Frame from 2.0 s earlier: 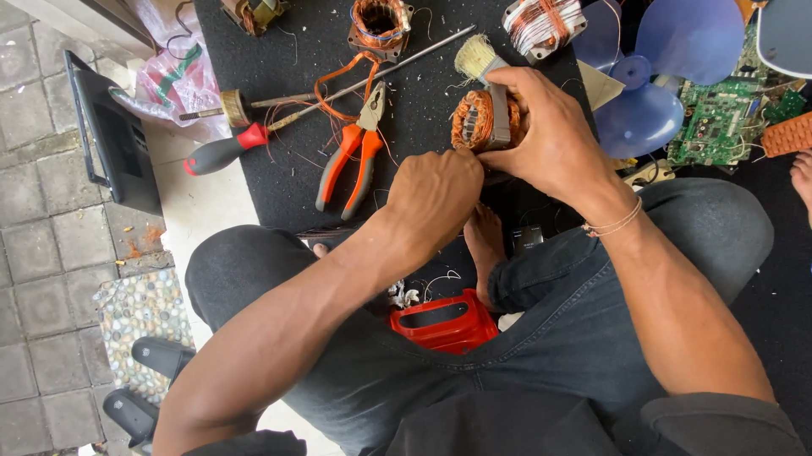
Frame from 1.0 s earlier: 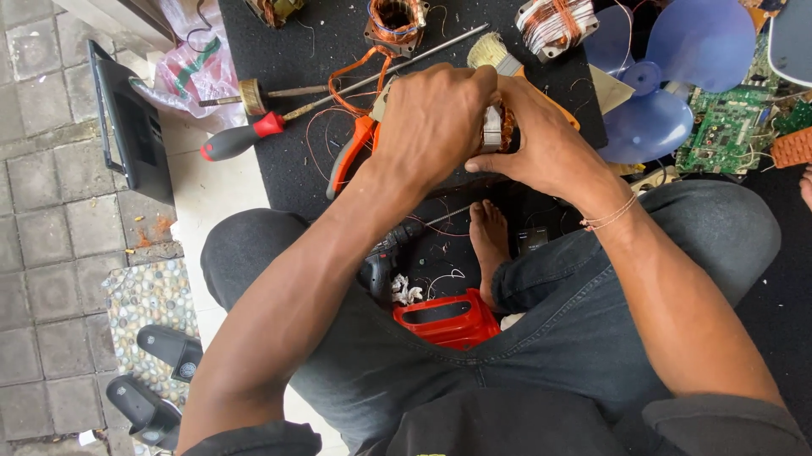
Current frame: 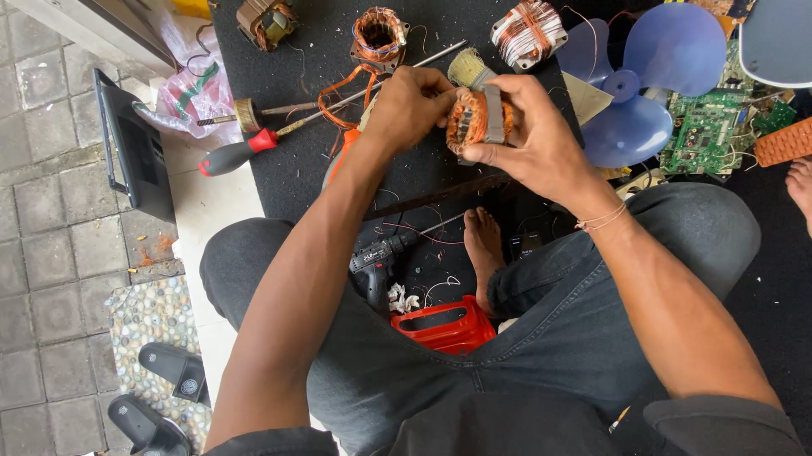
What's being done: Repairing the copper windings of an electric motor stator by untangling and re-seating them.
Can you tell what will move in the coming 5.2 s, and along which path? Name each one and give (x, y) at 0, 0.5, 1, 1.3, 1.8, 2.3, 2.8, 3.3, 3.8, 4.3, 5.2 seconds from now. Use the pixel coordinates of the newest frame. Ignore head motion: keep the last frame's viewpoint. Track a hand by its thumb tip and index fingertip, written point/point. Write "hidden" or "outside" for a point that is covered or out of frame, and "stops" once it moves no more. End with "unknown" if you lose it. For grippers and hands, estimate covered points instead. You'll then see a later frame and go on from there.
copper-wound motor stator: (482, 122) (527, 76) (533, 76) (517, 84) (490, 114) (464, 142) (476, 130) (527, 96) (540, 92) (500, 95) (435, 177)
left hand: (463, 89)/(455, 106) (476, 86)/(462, 104) (489, 103)/(474, 114) (506, 142)/(492, 137) (462, 126)/(481, 105) (464, 77)/(444, 85) (468, 75)/(462, 86) (480, 95)/(475, 112) (499, 142)/(488, 144) (480, 143)/(484, 141) (431, 50)/(427, 62)
right hand: (466, 155)/(485, 90) (576, 50)/(524, 40) (590, 39)/(535, 31) (548, 54)/(536, 83) (495, 107)/(488, 89) (491, 100)/(463, 116) (520, 78)/(452, 102) (585, 45)/(503, 80) (606, 46)/(544, 56) (533, 65)/(509, 75) (451, 129)/(416, 148)

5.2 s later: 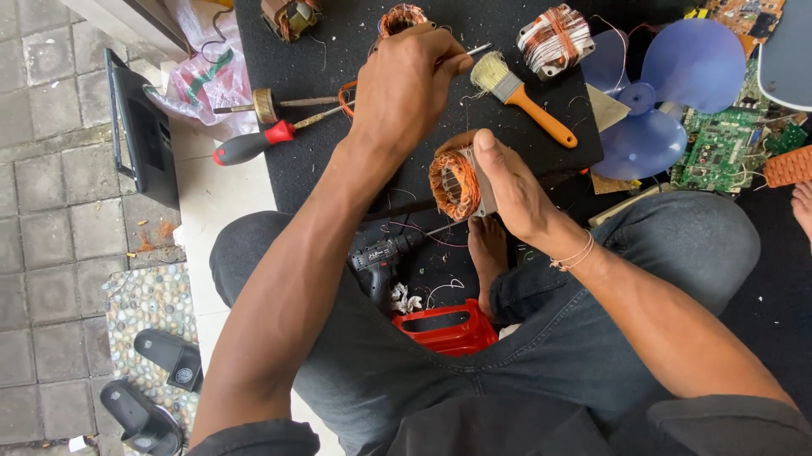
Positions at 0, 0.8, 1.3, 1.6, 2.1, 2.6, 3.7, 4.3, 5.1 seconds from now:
copper-wound motor stator: (461, 184) (513, 155) (539, 143) (531, 149) (538, 147) (556, 136) (550, 117) (517, 161) (505, 154)
left hand: (464, 57)/(458, 68) (460, 77)/(444, 83) (433, 15)/(413, 32) (509, 91)/(551, 55) (518, 122)/(543, 106) (515, 125)/(532, 101) (529, 186)/(533, 187) (510, 131)/(516, 127) (509, 93)/(493, 103)
right hand: (482, 137)/(441, 154) (530, 119)/(485, 121) (558, 110)/(517, 109) (547, 113)/(516, 107) (559, 111)/(510, 130) (588, 96)/(518, 94) (570, 96)/(557, 81) (514, 127)/(513, 126) (548, 103)/(499, 106)

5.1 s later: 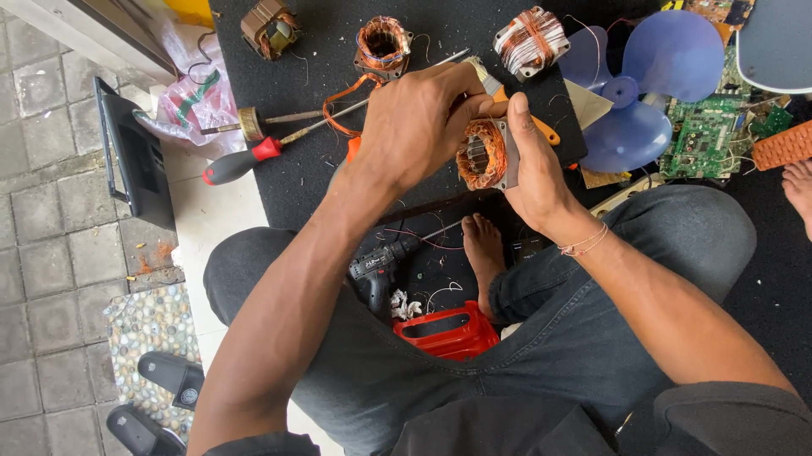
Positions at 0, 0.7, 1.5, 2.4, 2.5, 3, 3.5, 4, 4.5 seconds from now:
copper-wound motor stator: (487, 155) (512, 143) (529, 119) (501, 149) (498, 153) (485, 167) (481, 163) (496, 156) (520, 139)
loose copper wire coil: (349, 104) (349, 104) (429, 135) hidden hidden hidden hidden hidden hidden
left hand: (486, 95)/(472, 106) (461, 121)/(460, 140) (523, 167)/(507, 166) (518, 145)/(507, 152) (500, 148)/(525, 122) (489, 123)/(488, 121) (494, 110)/(477, 115) (481, 107)/(460, 121) (477, 119)/(473, 131)
right hand: (525, 102)/(478, 107) (530, 111)/(487, 101) (548, 91)/(531, 84) (526, 97)/(501, 117) (530, 92)/(521, 130) (501, 108)/(468, 133) (514, 105)/(462, 130) (508, 117)/(472, 129) (545, 105)/(489, 100)

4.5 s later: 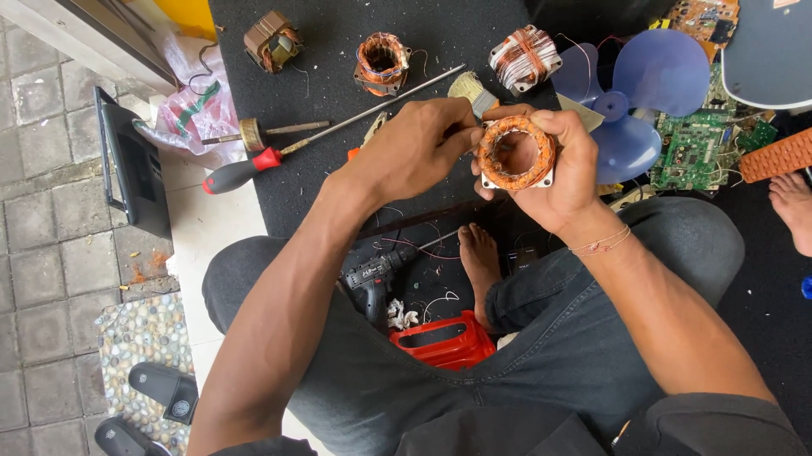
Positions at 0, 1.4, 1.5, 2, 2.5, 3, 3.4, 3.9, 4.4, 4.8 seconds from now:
copper-wound motor stator: (516, 152) (541, 132) (545, 126) (558, 118) (562, 116) (567, 115) (558, 118) (528, 152) (531, 148) (537, 153)
loose copper wire coil: hidden (464, 148) (461, 140) (469, 109) (468, 110) (473, 109) (468, 90) (472, 86) (479, 79) (481, 87)
left hand: (475, 132)/(471, 143) (462, 137)/(463, 156) (458, 129)/(470, 143) (450, 92)/(458, 112) (448, 80)/(458, 107) (452, 82)/(459, 106) (443, 69)/(454, 90) (450, 76)/(466, 87) (439, 73)/(460, 92) (418, 79)/(434, 79)
right hand: (541, 119)/(487, 114) (576, 101)/(519, 95) (582, 95)/(526, 88) (595, 84)/(540, 87) (604, 86)/(553, 76) (608, 87)/(561, 75) (596, 89)/(554, 77) (557, 119)/(507, 115) (555, 116)/(512, 111) (563, 117)/(516, 119)

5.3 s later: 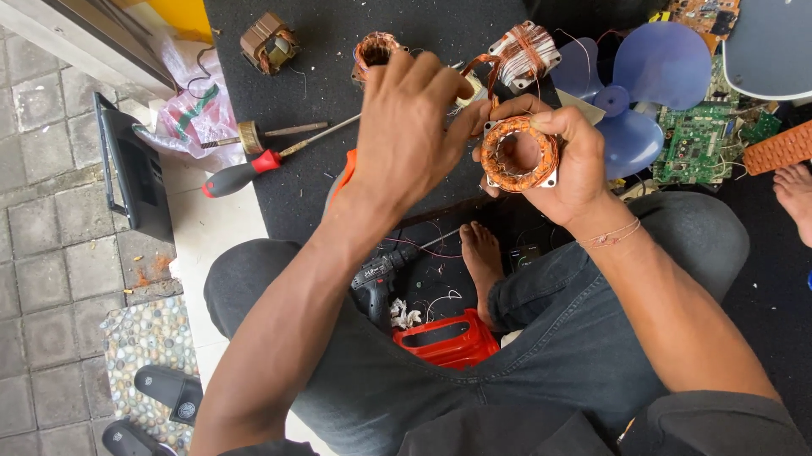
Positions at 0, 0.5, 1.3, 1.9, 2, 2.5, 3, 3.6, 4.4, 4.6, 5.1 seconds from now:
copper-wound motor stator: (519, 155) (512, 157) (530, 146) (535, 141) (525, 148) (517, 153) (528, 157) (510, 172) (501, 181) (498, 184) (493, 198)
loose copper wire coil: (480, 79) (463, 90) (437, 109) (453, 96) (458, 93) (485, 98) (484, 109) (457, 136) (448, 152) (454, 145) (439, 172)
left hand: (490, 105)/(458, 98) (476, 81)/(507, 94) (443, 60)/(443, 82) (438, 57)/(464, 68) (443, 56)/(465, 62) (469, 74)/(486, 81) (435, 103)/(466, 92) (453, 113)/(457, 125) (449, 120)/(454, 130) (424, 108)/(435, 115) (435, 69)/(442, 82)
right hand: (541, 121)/(495, 122) (524, 121)/(489, 127) (555, 111)/(510, 110) (565, 106)/(518, 102) (552, 116)/(509, 110) (540, 123)/(505, 118) (550, 124)/(510, 123) (524, 143)/(487, 145) (503, 153)/(477, 156) (500, 158)/(473, 160) (487, 173)/(461, 177)

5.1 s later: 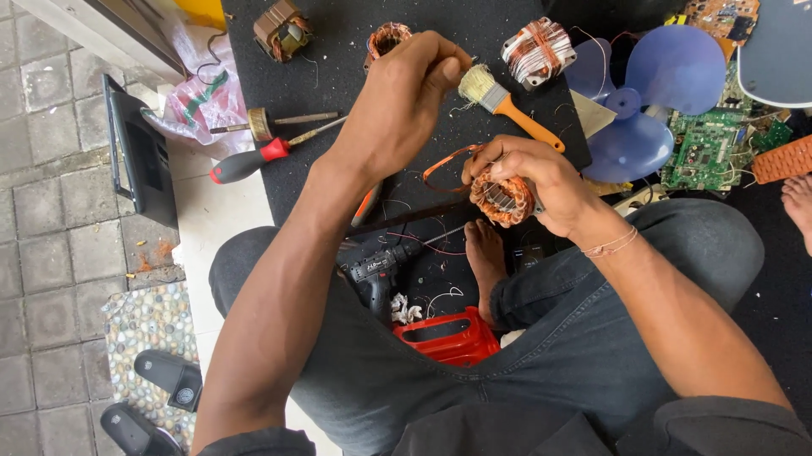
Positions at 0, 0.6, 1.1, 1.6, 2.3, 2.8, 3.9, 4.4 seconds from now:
copper-wound motor stator: (505, 196) (505, 186) (516, 168) (499, 164) (489, 149) (480, 151) (464, 160) (464, 160)
loose copper wire coil: (450, 168) (450, 165) (439, 137) (436, 114) (409, 141) (397, 154) (331, 79) (266, 41)
left hand: (453, 62)/(460, 76) (459, 133)/(461, 150) (466, 108)/(450, 124) (457, 68)/(442, 94) (448, 86)/(431, 94) (419, 101)/(406, 115) (297, 27)/(319, 50) (216, 29)/(209, 21)
right hand: (500, 170)/(473, 174) (502, 164)/(479, 163) (520, 137)/(498, 140) (510, 137)/(485, 126) (511, 114)/(490, 115) (502, 137)/(458, 112) (452, 124)/(468, 145) (452, 122)/(464, 144)

